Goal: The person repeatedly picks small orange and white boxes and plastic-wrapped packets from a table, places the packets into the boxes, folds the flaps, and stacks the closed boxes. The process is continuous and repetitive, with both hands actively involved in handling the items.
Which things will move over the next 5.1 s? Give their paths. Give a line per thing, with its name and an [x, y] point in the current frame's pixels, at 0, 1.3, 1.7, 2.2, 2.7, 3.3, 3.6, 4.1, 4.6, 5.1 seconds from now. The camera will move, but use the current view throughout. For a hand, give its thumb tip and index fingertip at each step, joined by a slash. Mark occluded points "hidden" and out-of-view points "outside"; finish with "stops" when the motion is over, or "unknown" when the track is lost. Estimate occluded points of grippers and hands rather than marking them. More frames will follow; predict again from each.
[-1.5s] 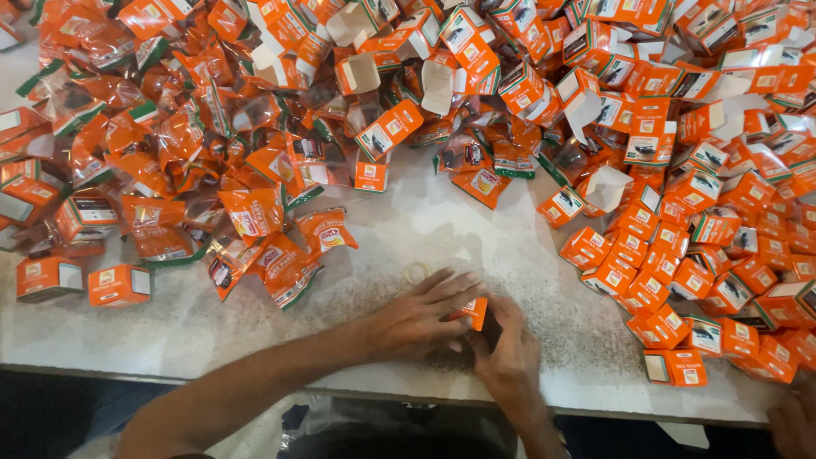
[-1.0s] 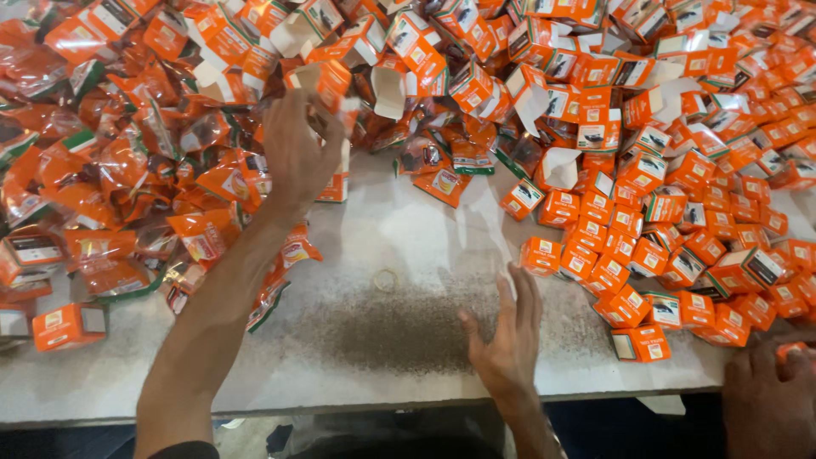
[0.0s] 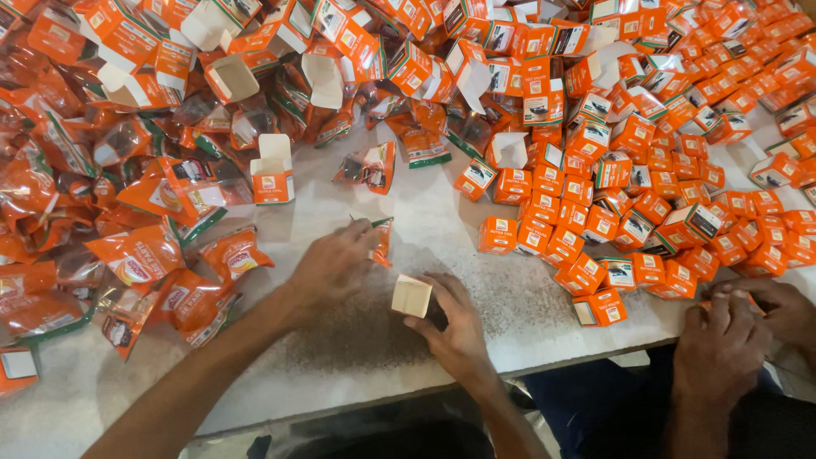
small orange and white box: [412, 297] [408, 296] [407, 298] [413, 300] [406, 299] [488, 206] stops
small orange and white box: [272, 179] [272, 179] [272, 179] [272, 179] [272, 179] [425, 277] [415, 287] [414, 295] [410, 292] [406, 289]
orange plastic-wrapped packet: [375, 242] [401, 296] hidden hidden hidden hidden hidden hidden hidden hidden
orange plastic-wrapped packet: [367, 167] [367, 167] [367, 167] [367, 167] [367, 167] [367, 167] [384, 179] [402, 301] [411, 295] [403, 288]
left hand: [366, 264]/[378, 238] [409, 287]/[405, 284] [405, 289]/[410, 286] [401, 322]/[411, 303] [383, 306]/[392, 279] [385, 268]/[420, 231] [373, 194]/[389, 161] [388, 326]/[395, 307] [404, 303]/[404, 290] [402, 294]/[371, 250]
right hand: [407, 321]/[421, 278] [409, 322]/[422, 288] [409, 320]/[412, 288] [413, 318]/[433, 300] [415, 308]/[421, 267] [414, 295]/[436, 248] [410, 308]/[423, 272] [411, 317]/[414, 282] [405, 322]/[412, 280] [408, 319]/[426, 279]

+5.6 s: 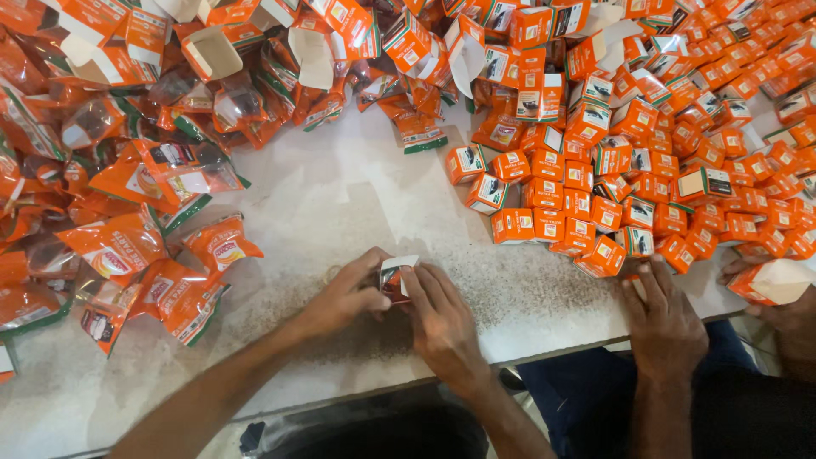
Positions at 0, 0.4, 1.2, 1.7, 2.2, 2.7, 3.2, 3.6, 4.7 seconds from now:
small orange and white box: [513, 224] [513, 224] [513, 224] [513, 224] [513, 224] [570, 207] [567, 202] [561, 200] [561, 200]
small orange and white box: [487, 193] [487, 193] [487, 193] [487, 193] [487, 193] [533, 171] [532, 179] [532, 179] hidden
small orange and white box: [398, 280] [395, 286] [404, 292] [402, 290] [430, 249] [534, 202] [517, 204] stops
left hand: [384, 299]/[398, 273] [386, 280]/[397, 274] [388, 311]/[400, 296] [387, 307]/[391, 298] [394, 272]/[396, 225] [545, 237]/[534, 136] unknown
right hand: [410, 304]/[408, 268] [410, 310]/[407, 270] [401, 312]/[432, 278] [399, 311]/[425, 266] [427, 268]/[441, 223] [537, 228]/[565, 192] [540, 231]/[583, 192] [538, 233]/[575, 199] [418, 257]/[453, 205]

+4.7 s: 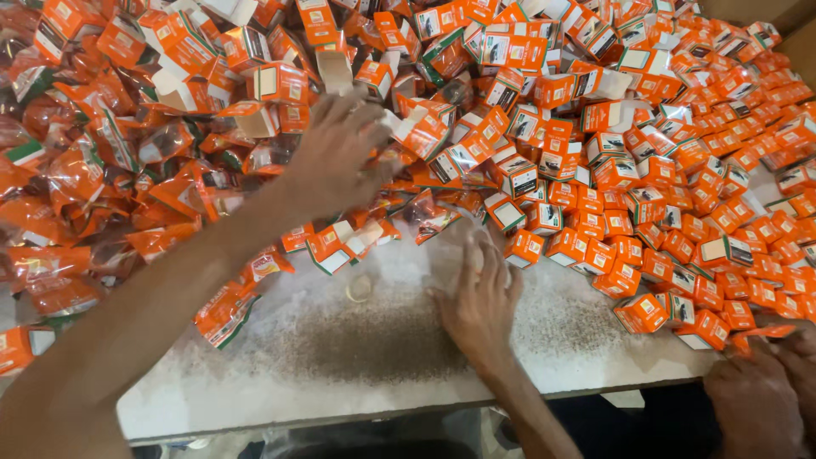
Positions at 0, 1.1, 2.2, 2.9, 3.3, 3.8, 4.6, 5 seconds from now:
small orange and white box: [334, 245] [435, 339] [425, 312] [416, 320] [425, 326] [425, 334] stops
orange plastic-wrapped packet: [431, 217] [444, 212] [423, 315] [410, 326] hidden hidden hidden hidden
left hand: [400, 182]/[385, 149] [431, 230]/[449, 215] [421, 311]/[407, 283] [404, 315]/[412, 314] [414, 337]/[426, 314] [411, 350]/[413, 332] [404, 358]/[408, 338] [400, 369]/[408, 348]
right hand: [432, 289]/[469, 242] [434, 349]/[446, 320] [422, 339]/[433, 308] [424, 345]/[421, 314] [427, 344]/[435, 325] [437, 348]/[443, 318] [423, 351]/[435, 315] [421, 360]/[433, 308]

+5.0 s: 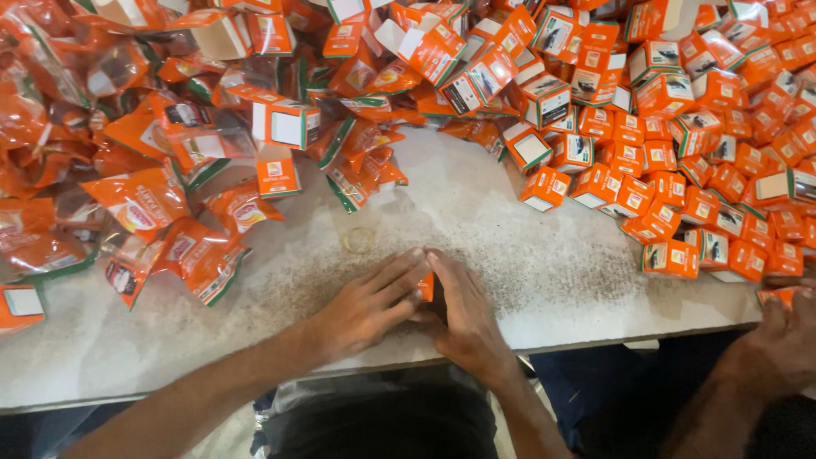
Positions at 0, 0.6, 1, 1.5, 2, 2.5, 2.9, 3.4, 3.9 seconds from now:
small orange and white box: [425, 286] [547, 208] stops
small orange and white box: [277, 173] [402, 248] [424, 266] [420, 273] [422, 269] [420, 269] [417, 273] [416, 284] [424, 279]
orange plastic-wrapped packet: [365, 177] [365, 177] [377, 167] [428, 301] [423, 271] [419, 273] hidden hidden hidden
left hand: [402, 320]/[410, 300] [369, 285]/[392, 248] [378, 206]/[391, 165] [404, 314]/[396, 308] [422, 291]/[427, 270] [417, 265]/[416, 254] [408, 263]/[415, 267] [407, 307]/[422, 279] [397, 308]/[407, 296]
right hand: [424, 311]/[436, 259] [412, 299]/[434, 236] [426, 294]/[448, 254] [428, 299]/[437, 259] [422, 295]/[439, 259] [423, 294]/[438, 260] [427, 297]/[426, 263] [428, 295]/[446, 273] [421, 295]/[444, 264]

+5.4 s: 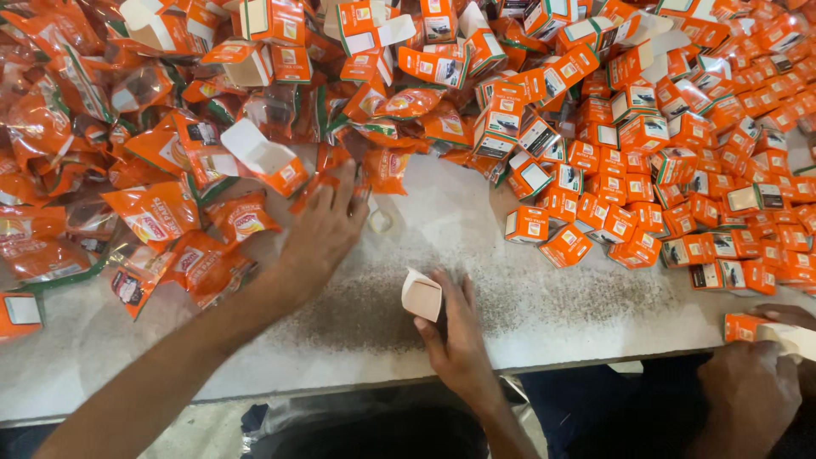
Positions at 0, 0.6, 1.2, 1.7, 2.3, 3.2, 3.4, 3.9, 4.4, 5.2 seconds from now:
small orange and white box: [268, 161] [268, 161] [268, 161] [268, 161] [268, 161] [268, 161] [277, 184] [434, 279] stops
small orange and white box: [422, 296] [433, 307] [427, 300] [417, 297] [419, 301] [452, 279] [549, 261] stops
orange plastic-wrapped packet: [325, 179] [427, 314] [421, 302] [413, 294] hidden hidden hidden hidden hidden hidden
orange plastic-wrapped packet: [386, 168] [386, 168] [386, 168] [386, 168] [386, 168] [386, 168] [386, 168] [395, 172] [415, 319] [434, 287]
yellowish rubber band: [379, 222] [379, 222] [379, 222] [379, 222] [379, 222] [379, 222] [379, 222] [379, 222] [442, 328] hidden
left hand: [338, 226]/[350, 200] [411, 335]/[410, 334] [413, 311]/[409, 279] [414, 300]/[413, 290] [403, 303]/[418, 280] [354, 286]/[367, 261] [299, 226]/[302, 200] [378, 198]/[395, 169] [403, 313]/[394, 289] [412, 301]/[410, 285]
right hand: [417, 320]/[438, 276] [424, 318]/[436, 287] [417, 330]/[432, 290] [425, 324]/[426, 289] [423, 323]/[425, 296] [441, 300]/[465, 266] [445, 292]/[491, 257] [427, 309]/[453, 271] [428, 320]/[437, 282] [415, 318]/[432, 282]

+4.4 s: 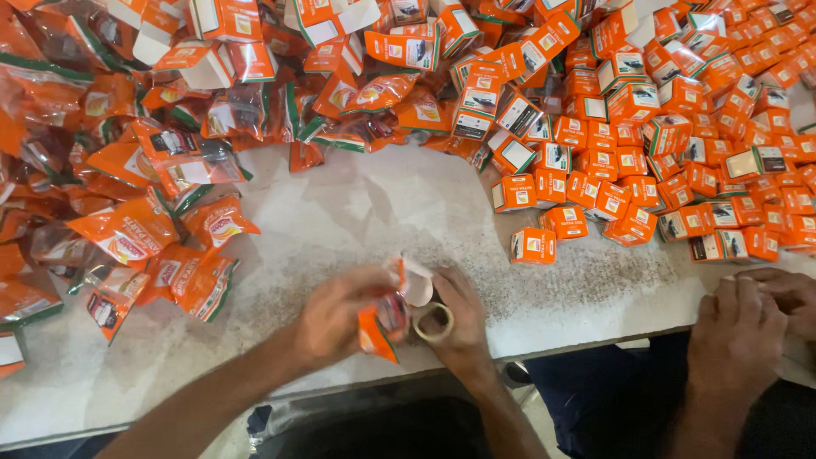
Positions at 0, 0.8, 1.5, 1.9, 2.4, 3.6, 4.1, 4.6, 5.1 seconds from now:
small orange and white box: [412, 280] [412, 280] [405, 281] [412, 285] [414, 290] [444, 236] [477, 185] stops
small orange and white box: [333, 56] [333, 56] [333, 56] [333, 56] [333, 56] [298, 22] [457, 244] [412, 280] [411, 272]
orange plastic-wrapped packet: [381, 325] [410, 283] [400, 285] hidden hidden hidden hidden hidden hidden
orange plastic-wrapped packet: [351, 134] [351, 134] [351, 134] [351, 134] [351, 134] [351, 134] [351, 134] [362, 180] [411, 302]
left hand: [393, 309]/[381, 285] [404, 294]/[401, 279] [386, 296]/[403, 274] [396, 281]/[400, 269] [399, 308]/[410, 291] [328, 51]/outside [401, 265]/[426, 222] [356, 196]/[368, 177] [394, 308]/[394, 299]
right hand: [424, 311]/[430, 273] [409, 311]/[424, 274] [413, 307]/[410, 274] [413, 306]/[415, 283] [416, 308]/[435, 287] [449, 270]/[443, 254] [427, 274]/[447, 235] [407, 304]/[423, 264] [417, 305]/[419, 268]

